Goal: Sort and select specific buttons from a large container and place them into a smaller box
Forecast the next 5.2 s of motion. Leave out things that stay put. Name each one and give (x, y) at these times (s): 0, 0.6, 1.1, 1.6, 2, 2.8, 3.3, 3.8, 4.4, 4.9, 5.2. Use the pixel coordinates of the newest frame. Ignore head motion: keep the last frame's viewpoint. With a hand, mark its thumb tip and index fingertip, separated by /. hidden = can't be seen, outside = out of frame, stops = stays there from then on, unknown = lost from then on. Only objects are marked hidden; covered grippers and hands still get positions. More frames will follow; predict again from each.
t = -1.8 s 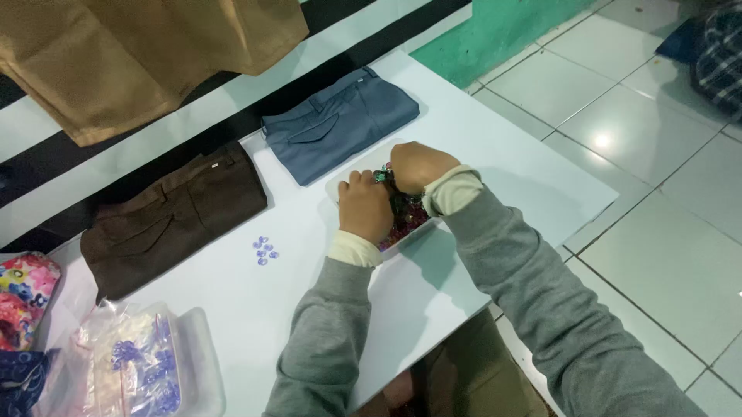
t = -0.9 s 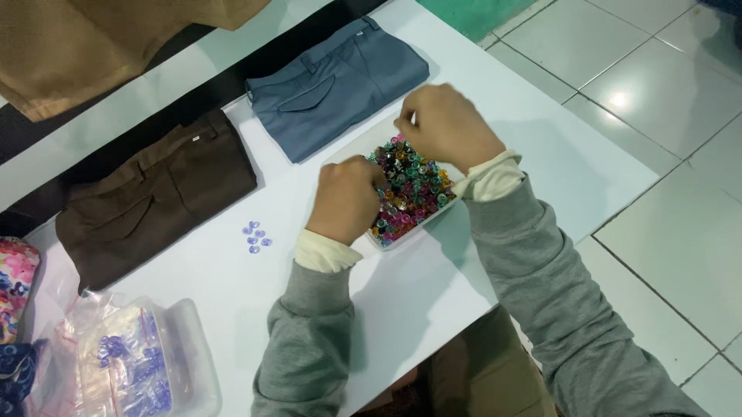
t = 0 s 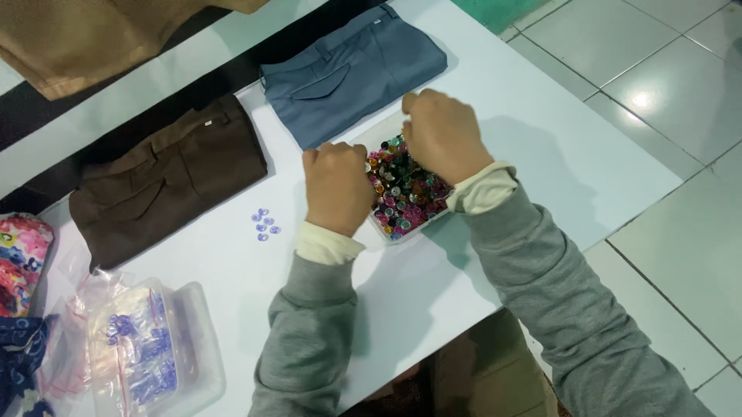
left hand: (350, 167)/(361, 163) (343, 159)/(360, 142) (346, 172)/(361, 161) (369, 175)/(372, 177) (368, 166)/(375, 166) (403, 189)/(408, 182) (375, 171)/(385, 165) (381, 177)/(395, 173) (394, 204)/(392, 199) (381, 185)/(383, 180) (374, 179)/(380, 174)
right hand: (412, 123)/(409, 115) (393, 127)/(390, 124) (415, 151)/(411, 149) (405, 138)/(400, 136) (410, 128)/(409, 130) (431, 116)/(425, 127) (418, 120)/(400, 122) (432, 120)/(446, 141) (408, 167)/(388, 164) (430, 142)/(428, 145) (413, 141)/(405, 132)

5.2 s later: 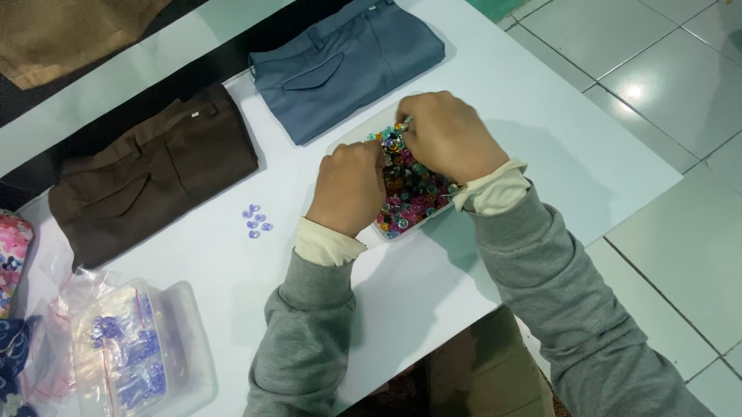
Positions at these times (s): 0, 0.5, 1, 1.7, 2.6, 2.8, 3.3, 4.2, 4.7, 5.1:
bunch of purple buttons: (256, 221) (256, 221) (256, 221) (256, 221) (256, 221) (256, 221) (256, 221) (251, 223) (251, 227) (248, 236)
translucent purple button: hidden hidden (364, 133) (364, 123) (275, 229) (260, 247) (248, 246) (249, 246) (253, 238) (260, 240)
left hand: (370, 173)/(376, 168) (368, 155)/(370, 152) (357, 138)/(364, 129) (362, 125)/(366, 117) (251, 257)/(248, 246) (254, 258)/(252, 250) (248, 252)/(247, 246) (240, 255)/(240, 238) (241, 250)/(230, 224) (231, 246)/(215, 222)
right hand: (411, 133)/(402, 124) (402, 126)/(400, 134) (387, 129)/(371, 129) (382, 123)/(367, 121) (252, 254)/(238, 248) (262, 252)/(256, 247) (252, 247)/(250, 240) (254, 235)/(247, 230) (255, 235)/(234, 215) (256, 233)/(241, 192)

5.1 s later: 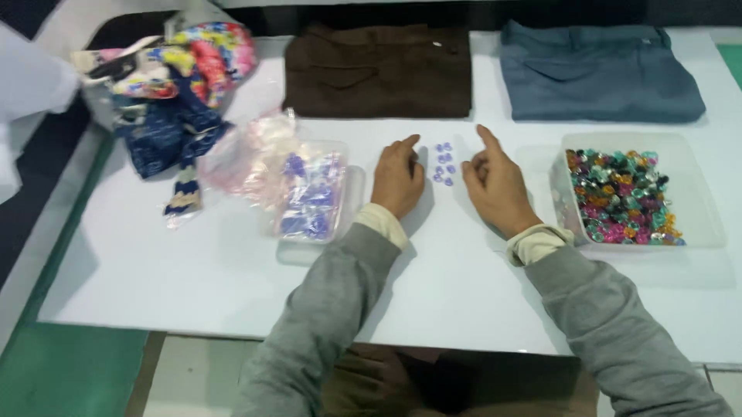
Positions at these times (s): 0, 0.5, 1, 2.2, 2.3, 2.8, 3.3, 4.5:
small clear zip bag: hidden hidden hidden (215, 150) (211, 144) (382, 121) (423, 110) (423, 113)
left hand: (417, 165)/(418, 138) (407, 196)/(408, 172) (406, 319)/(407, 296) (207, 162)/(201, 149) (198, 166)/(199, 149) (371, 128)/(378, 121) (407, 109)/(406, 113) (432, 117)/(430, 119)
right hand: (466, 166)/(478, 127) (465, 187)/(478, 158) (405, 291)/(398, 279) (227, 145)/(225, 143) (226, 140)/(228, 138) (383, 90)/(377, 97) (418, 132)/(426, 107) (439, 127)/(431, 116)

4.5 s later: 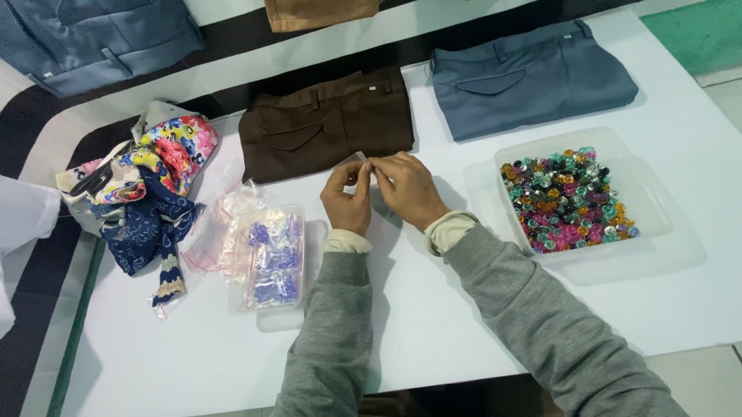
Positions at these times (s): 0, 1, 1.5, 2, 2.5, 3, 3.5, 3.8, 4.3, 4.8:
small clear zip bag: (358, 162) (361, 166) (356, 158) (371, 182) (369, 179) (371, 181) (369, 181) (362, 175) stops
left hand: (368, 164)/(367, 165) (370, 172)/(371, 174) (371, 175)/(372, 178) (381, 188)/(374, 158) (382, 187)/(369, 151) (387, 190)/(372, 153) (382, 184)/(366, 153) (375, 177)/(356, 150) stops
right hand: (376, 172)/(366, 163) (383, 163)/(381, 155) (377, 169)/(374, 165) (374, 170)/(376, 173) (380, 170)/(383, 164) (380, 160)/(381, 155) (389, 170)/(371, 169) (419, 151)/(399, 142) (403, 188)/(382, 185) (387, 158)/(382, 150)

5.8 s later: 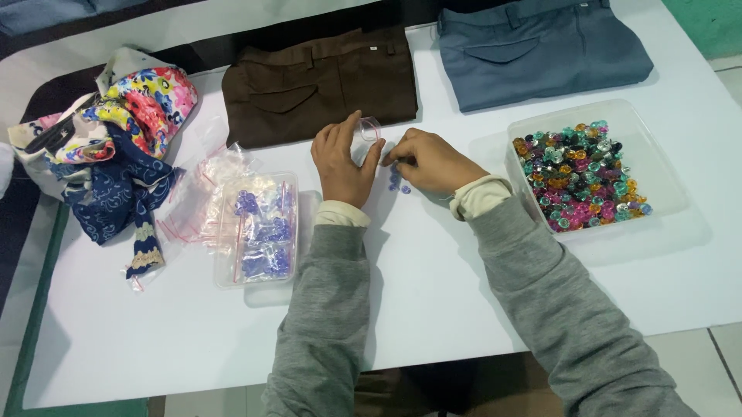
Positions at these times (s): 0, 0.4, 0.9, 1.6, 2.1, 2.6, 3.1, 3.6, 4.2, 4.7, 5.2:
small clear zip bag: (365, 138) (365, 139) (367, 139) (356, 134) (359, 136) (382, 140) (362, 131) (361, 133) (389, 140) (384, 125) (369, 147)
bunch of purple buttons: (398, 182) (398, 182) (398, 182) (398, 182) (390, 179) (390, 123) (357, 148) (356, 149) (373, 133) (388, 119) (378, 145)
left hand: (384, 140)/(360, 113) (383, 142)/(360, 115) (382, 142)/(361, 114) (373, 137)/(345, 112) (374, 138)/(349, 114) (400, 149)/(383, 114) (380, 133)/(351, 105) (379, 135)/(352, 107) (406, 150)/(390, 112) (379, 131)/(386, 125) (353, 154)/(349, 151)
right hand: (402, 166)/(387, 160) (395, 171)/(387, 168) (398, 148)/(396, 144) (385, 173)/(401, 162) (397, 183)/(396, 183) (390, 122)/(392, 115) (380, 175)/(386, 156) (397, 129)/(397, 122) (398, 134)/(396, 131) (388, 142)/(380, 133) (386, 154)/(377, 152)

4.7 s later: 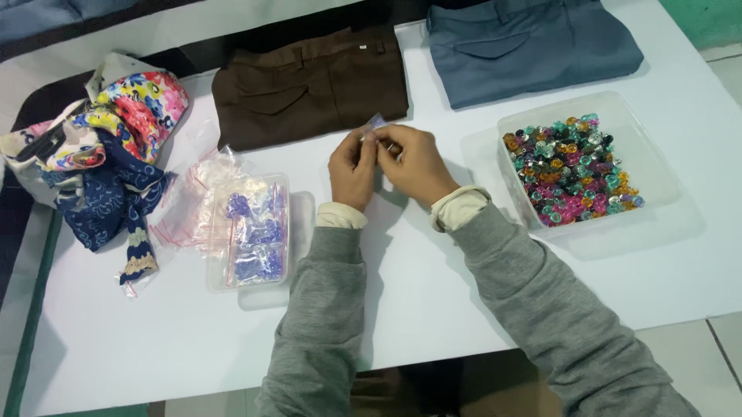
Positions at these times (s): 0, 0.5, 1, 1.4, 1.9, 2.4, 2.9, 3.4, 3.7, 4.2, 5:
small clear zip bag: (373, 127) (360, 149) (365, 147) (366, 145) (374, 152) (375, 147) (356, 138) (365, 126) (369, 135) (377, 142) (328, 160)
bunch of purple buttons: (377, 122) (369, 147) (374, 144) (376, 141) (380, 152) (386, 148) (373, 140) (358, 132) (353, 144) (364, 155) (312, 169)
left hand: (368, 134)/(376, 128) (345, 157)/(341, 154) (352, 160)/(349, 153) (349, 153)/(352, 148) (357, 143)/(359, 138) (366, 149)/(362, 142) (358, 142)/(354, 124) (362, 140)/(361, 127) (370, 147)/(358, 130) (378, 149)/(368, 136) (327, 169)/(303, 144)
right hand: (377, 145)/(369, 136) (377, 157)/(368, 155) (384, 150)/(386, 148) (378, 157)/(379, 136) (384, 138)/(386, 128) (380, 154)/(379, 148) (362, 179)/(354, 131) (385, 128)/(379, 110) (387, 121)/(387, 125) (395, 130)/(395, 129) (356, 158)/(360, 132)

